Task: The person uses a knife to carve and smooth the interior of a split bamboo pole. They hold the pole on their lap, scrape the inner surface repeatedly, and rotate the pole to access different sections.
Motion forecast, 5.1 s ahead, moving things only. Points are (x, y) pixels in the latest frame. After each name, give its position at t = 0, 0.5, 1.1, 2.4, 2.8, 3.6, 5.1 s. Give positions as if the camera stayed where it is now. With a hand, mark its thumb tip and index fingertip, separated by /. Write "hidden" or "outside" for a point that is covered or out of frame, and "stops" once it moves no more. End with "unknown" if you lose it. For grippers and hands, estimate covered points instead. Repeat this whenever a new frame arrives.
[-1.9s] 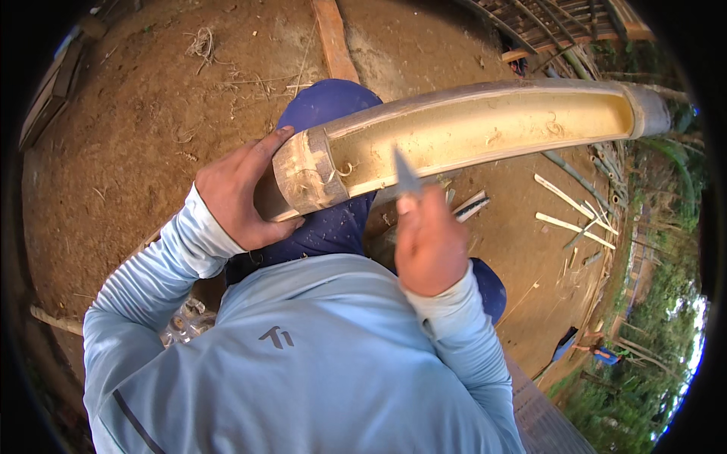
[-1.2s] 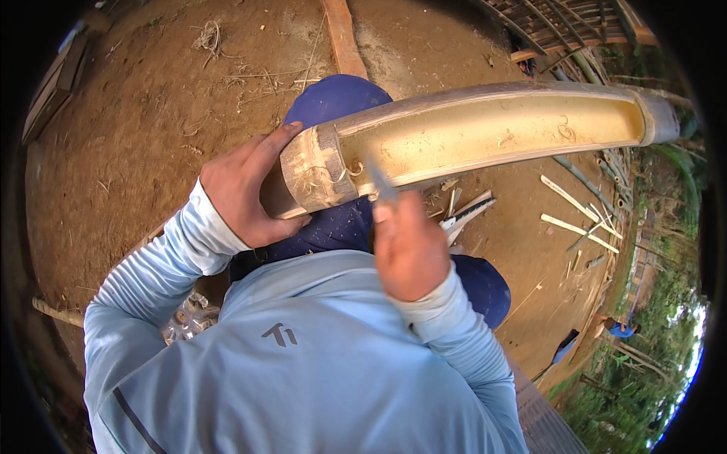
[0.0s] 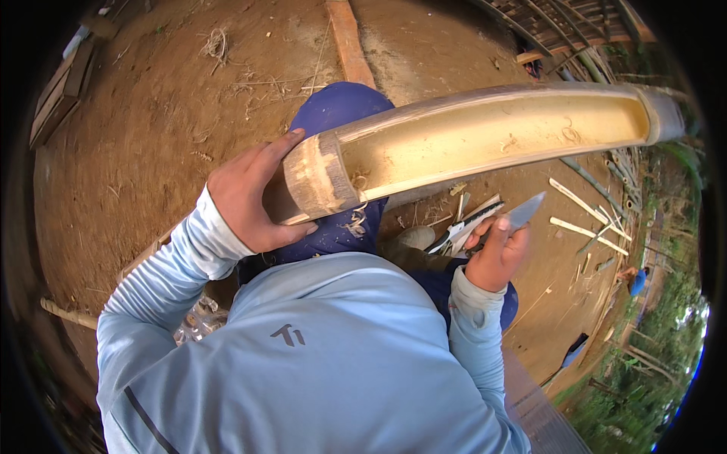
split bamboo pole: (443, 138) (475, 130) (488, 105) (498, 113) (498, 110) (501, 109) (459, 128)
small carving knife: (513, 220) (457, 225) (449, 231) (556, 165) (578, 157) (586, 155) hidden
left hand: (301, 224)/(297, 130) (332, 230)/(364, 174) (332, 190)/(341, 177) (357, 206)/(397, 87) (354, 208)/(393, 87) (354, 205)/(396, 86) (323, 222)/(329, 127)
right hand: (503, 216)/(496, 221) (441, 226)/(443, 234) (436, 234)/(440, 237) (542, 192)/(556, 175) (557, 184)/(569, 169) (571, 182)/(579, 167) (558, 144)/(543, 124)

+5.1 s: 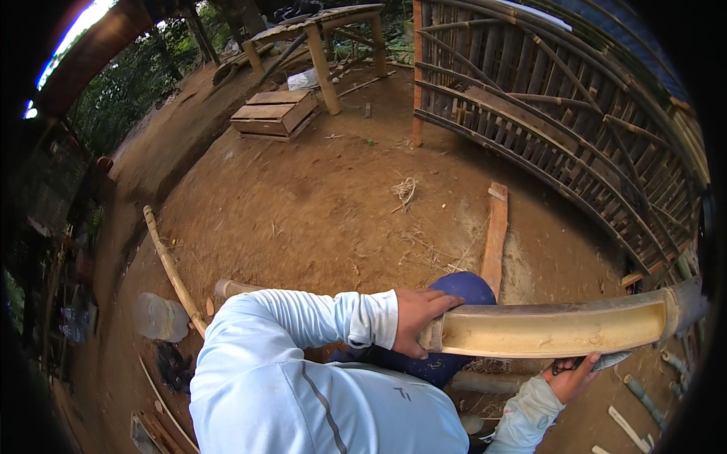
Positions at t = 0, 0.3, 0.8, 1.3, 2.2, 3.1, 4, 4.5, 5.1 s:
split bamboo pole: (534, 330) (545, 330) (558, 334) (556, 341) (554, 343) (546, 338) (540, 343) stops
small carving knife: hidden hidden (600, 388) (627, 377) (629, 363) (603, 362) (598, 359) (579, 374) (584, 373)
left hand: (423, 353)/(460, 299) (433, 351)/(476, 289) (429, 353)/(465, 296) (426, 355)/(466, 298) (422, 351)/(459, 298) (421, 345)/(459, 295) (414, 347)/(441, 295) (412, 350)/(438, 298) (419, 350)/(445, 300)
right hand: (601, 354)/(600, 340) (611, 354)/(604, 339) (605, 390)/(602, 383) (625, 380)/(623, 378) (624, 368)/(617, 383) (592, 370)/(586, 385) (596, 368)/(590, 378) (571, 382)/(568, 395) (574, 378)/(571, 390)

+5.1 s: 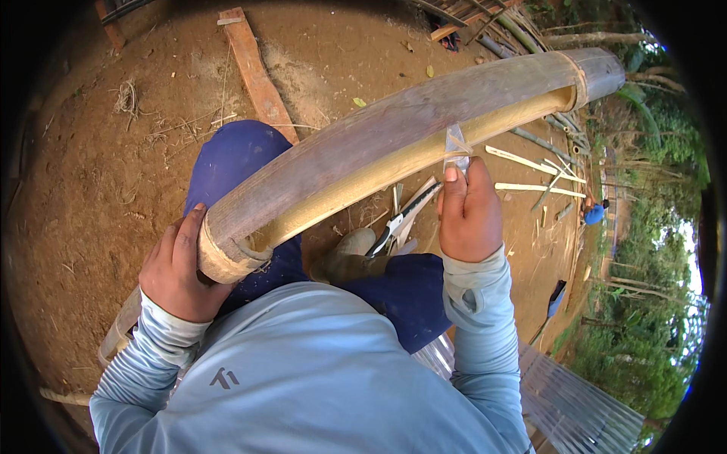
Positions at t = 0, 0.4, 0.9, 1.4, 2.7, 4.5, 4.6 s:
split bamboo pole: (369, 153) (367, 154) (366, 152) (359, 147) (334, 167) (329, 156) (329, 154)
small carving knife: (457, 155) (429, 178) (458, 152) (301, 250) (361, 213) (392, 210) (398, 205)
long curled bamboo shaving: (457, 154) (417, 158) (403, 160) (205, 279) (191, 269) (180, 240) (179, 236)
right hand: (447, 168)/(451, 182) (425, 191)/(428, 203) (439, 177)/(442, 186) (306, 267)/(317, 266) (349, 237)/(362, 231) (364, 218)/(365, 206) (369, 212)/(374, 195)

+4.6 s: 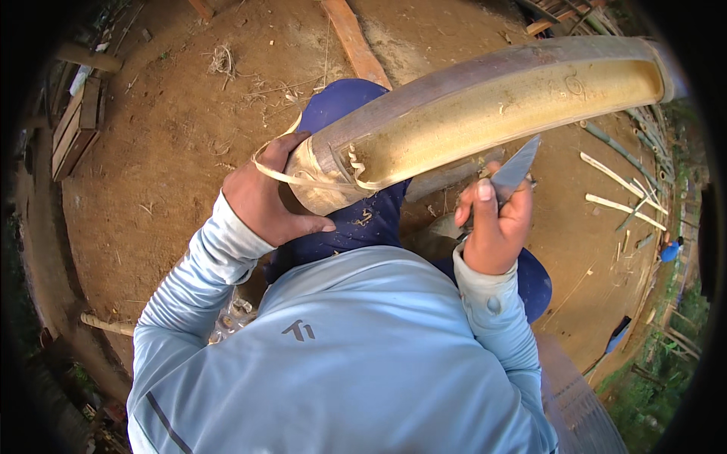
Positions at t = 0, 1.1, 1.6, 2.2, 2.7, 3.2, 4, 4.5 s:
split bamboo pole: (443, 120) (451, 113) (447, 101) (424, 118) (433, 120) (434, 123) (439, 140) (433, 146)
small carving knife: (507, 179) (472, 160) (470, 152) (470, 156) (475, 157) (408, 219) (395, 238) (395, 241)
long curled bamboo shaving: (279, 178) (258, 256) (251, 247) (201, 140) (206, 152) (211, 163) stops
left hand: (323, 224)/(306, 134) (361, 190)/(351, 182) (355, 185)/(342, 177) (212, 149)/(201, 145) (289, 204)/(277, 97) (335, 217)/(313, 124) (338, 232)/(311, 137) (333, 234)/(326, 147)
right hand: (479, 181)/(483, 167) (429, 167)/(466, 128) (425, 160)/(462, 122) (429, 167)/(465, 130) (431, 168)/(469, 133) (420, 246)/(414, 201) (406, 260)/(396, 218) (413, 264)/(407, 248)

